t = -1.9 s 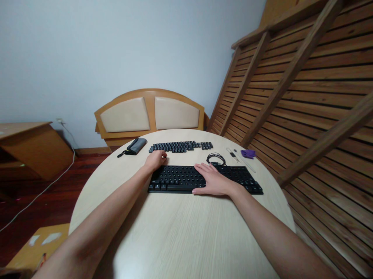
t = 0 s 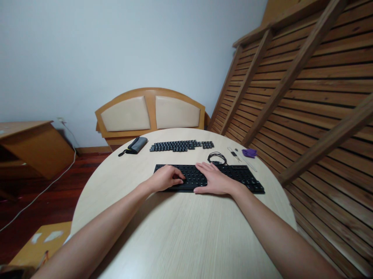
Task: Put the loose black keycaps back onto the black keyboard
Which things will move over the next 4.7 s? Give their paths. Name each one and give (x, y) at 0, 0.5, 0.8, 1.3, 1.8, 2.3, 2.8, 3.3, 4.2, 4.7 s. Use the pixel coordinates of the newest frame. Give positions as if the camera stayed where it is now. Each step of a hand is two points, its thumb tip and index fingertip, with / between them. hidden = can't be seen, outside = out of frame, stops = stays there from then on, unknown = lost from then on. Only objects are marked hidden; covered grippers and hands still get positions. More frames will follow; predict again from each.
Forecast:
left hand: (182, 182)/(185, 181) (183, 182)/(185, 182) (183, 180)/(186, 182) (182, 180)/(185, 182) (181, 181)/(184, 182) (181, 181)/(184, 183) (180, 180)/(184, 183) (181, 181)/(184, 183) (174, 157)/(177, 151) (172, 155)/(176, 150)

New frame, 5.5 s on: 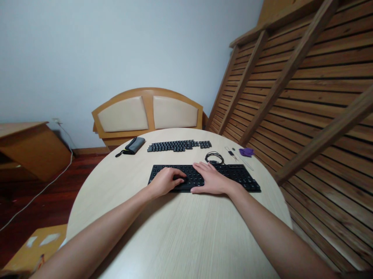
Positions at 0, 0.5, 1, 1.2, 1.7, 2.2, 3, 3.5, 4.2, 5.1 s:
black keycap: (175, 150) (175, 150) (175, 150) (175, 150) (175, 150) (175, 150) (175, 150) (176, 150) (176, 153) (186, 180)
left hand: (183, 181)/(187, 177) (183, 182)/(186, 179) (181, 181)/(185, 181) (181, 182)/(186, 183) (181, 182)/(185, 183) (181, 182)/(184, 184) (176, 160)/(179, 155) (173, 155)/(176, 148) (176, 155)/(176, 154) (184, 181)/(188, 181)

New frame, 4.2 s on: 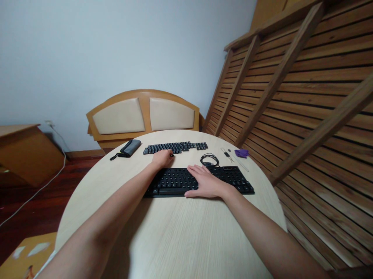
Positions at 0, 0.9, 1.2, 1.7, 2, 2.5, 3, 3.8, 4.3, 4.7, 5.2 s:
black keycap: (172, 155) (181, 183) (182, 186) stops
left hand: (172, 157)/(172, 156) (180, 184)/(184, 184) (180, 188)/(184, 187) (180, 187)/(185, 187) (180, 186)/(185, 188) (181, 187)/(185, 186) (181, 190)/(185, 191) (180, 191)/(185, 188) (180, 193)/(186, 188) (181, 188)/(185, 187) (180, 187)/(183, 187)

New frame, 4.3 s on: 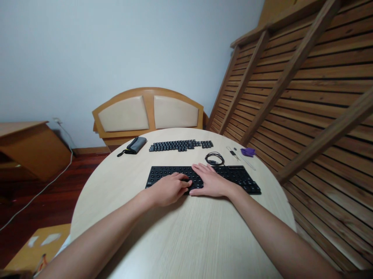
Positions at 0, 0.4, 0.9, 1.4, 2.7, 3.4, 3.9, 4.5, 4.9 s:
black keycap: (180, 150) (180, 150) (180, 150) (180, 150) (180, 150) (178, 152) (193, 171) (193, 181) (192, 182)
left hand: (188, 190)/(193, 186) (188, 185)/(192, 184) (187, 184)/(190, 185) (187, 184)/(190, 185) (187, 198)/(187, 172) stops

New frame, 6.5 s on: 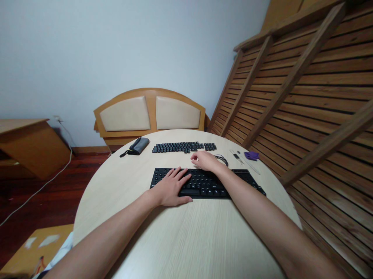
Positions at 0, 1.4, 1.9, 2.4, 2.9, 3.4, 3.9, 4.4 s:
black keycap: (186, 152) (203, 182) (203, 184) (202, 186) (202, 186) (202, 187) hidden hidden
left hand: (193, 201)/(192, 175) (192, 201)/(192, 175) (192, 201)/(192, 175) (193, 203)/(196, 177) (195, 202)/(203, 187) stops
right hand: (193, 161)/(191, 160) (204, 183)/(201, 182) (204, 186)/(202, 186) (203, 188)/(201, 186) (203, 187)/(202, 186) (203, 187)/(202, 187) (198, 167)/(196, 165) (188, 156)/(189, 150)

